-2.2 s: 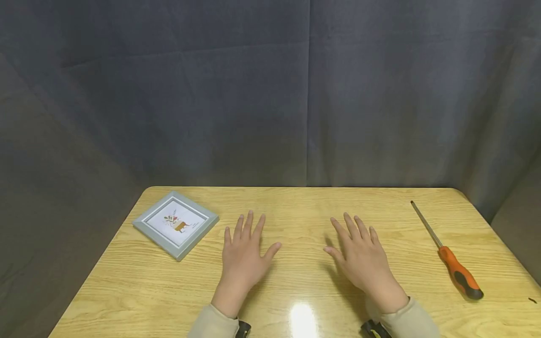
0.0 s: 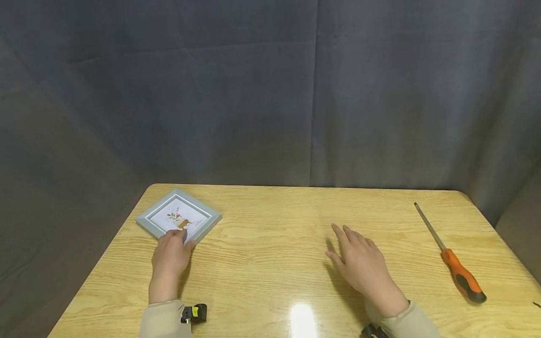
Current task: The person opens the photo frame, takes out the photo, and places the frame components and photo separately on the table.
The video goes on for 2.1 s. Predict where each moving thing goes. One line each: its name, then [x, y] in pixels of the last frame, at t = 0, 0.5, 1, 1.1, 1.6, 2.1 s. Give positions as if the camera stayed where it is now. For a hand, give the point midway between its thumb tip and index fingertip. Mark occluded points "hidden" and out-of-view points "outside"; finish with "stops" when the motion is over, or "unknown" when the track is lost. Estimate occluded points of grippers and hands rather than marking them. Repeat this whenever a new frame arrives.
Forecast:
gray photo frame: [178, 222] [179, 221] [180, 221] [181, 221] [193, 223] [206, 221]
left hand: [195, 233] [198, 236] [200, 236] [202, 236] [211, 242] [221, 242]
right hand: [328, 234] [328, 235] [328, 236] [328, 236] [354, 231] [372, 225]

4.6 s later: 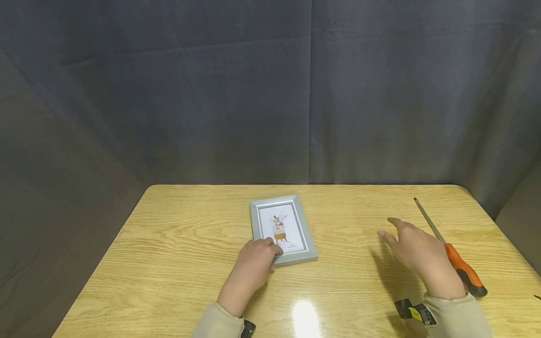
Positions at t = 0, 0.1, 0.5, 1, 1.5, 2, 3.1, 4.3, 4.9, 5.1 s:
left hand: [278, 256] [279, 256] [282, 258] [288, 252] [282, 234] [265, 224] [261, 229] [258, 219] [262, 210] [264, 207]

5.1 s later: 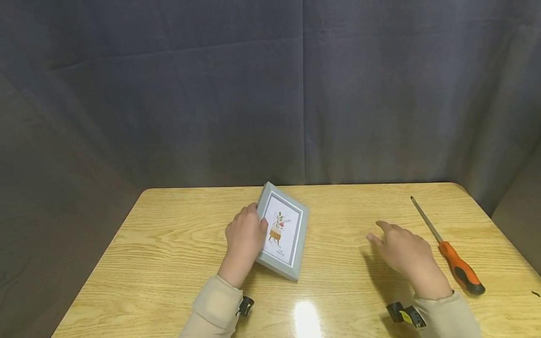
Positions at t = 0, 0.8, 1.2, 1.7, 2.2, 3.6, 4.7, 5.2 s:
gray photo frame: [279, 230] [274, 224] [272, 215] [272, 213] [278, 216] [285, 228] [284, 234] [284, 240]
left hand: [261, 209] [266, 199] [270, 199] [276, 202] [283, 205] [293, 231] [287, 244] [284, 254]

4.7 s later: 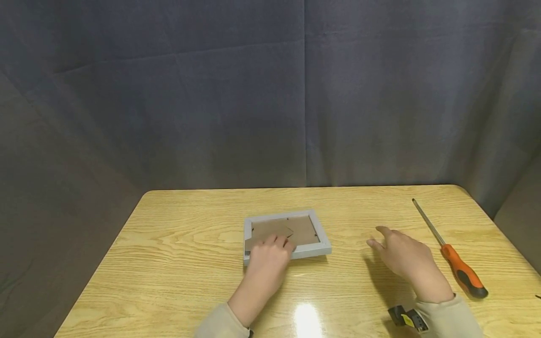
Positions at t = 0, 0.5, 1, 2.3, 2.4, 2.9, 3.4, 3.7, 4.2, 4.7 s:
gray photo frame: [285, 236] [285, 242] [287, 243] [287, 243] [287, 243] [287, 243] [287, 243] [287, 243] [296, 238] [304, 239]
left hand: [288, 246] [286, 256] [284, 257] [294, 254] [292, 251] [266, 240] [249, 252] [251, 253] [262, 251] [269, 251]

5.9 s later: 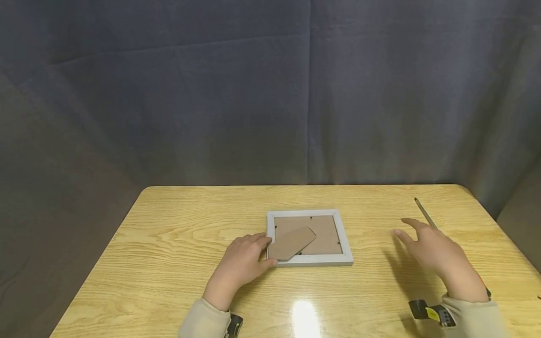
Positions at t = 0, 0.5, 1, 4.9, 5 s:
right hand: [391, 220] [419, 215] [455, 217] unknown

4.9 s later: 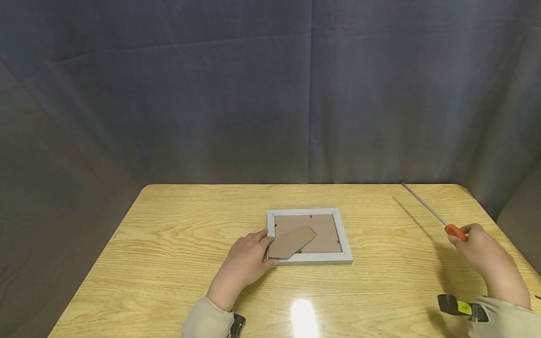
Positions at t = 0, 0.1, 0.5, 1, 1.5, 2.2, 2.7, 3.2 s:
orange-handled screwdriver: hidden hidden [431, 223] [396, 227] [379, 232] [366, 237] [368, 238] [365, 231]

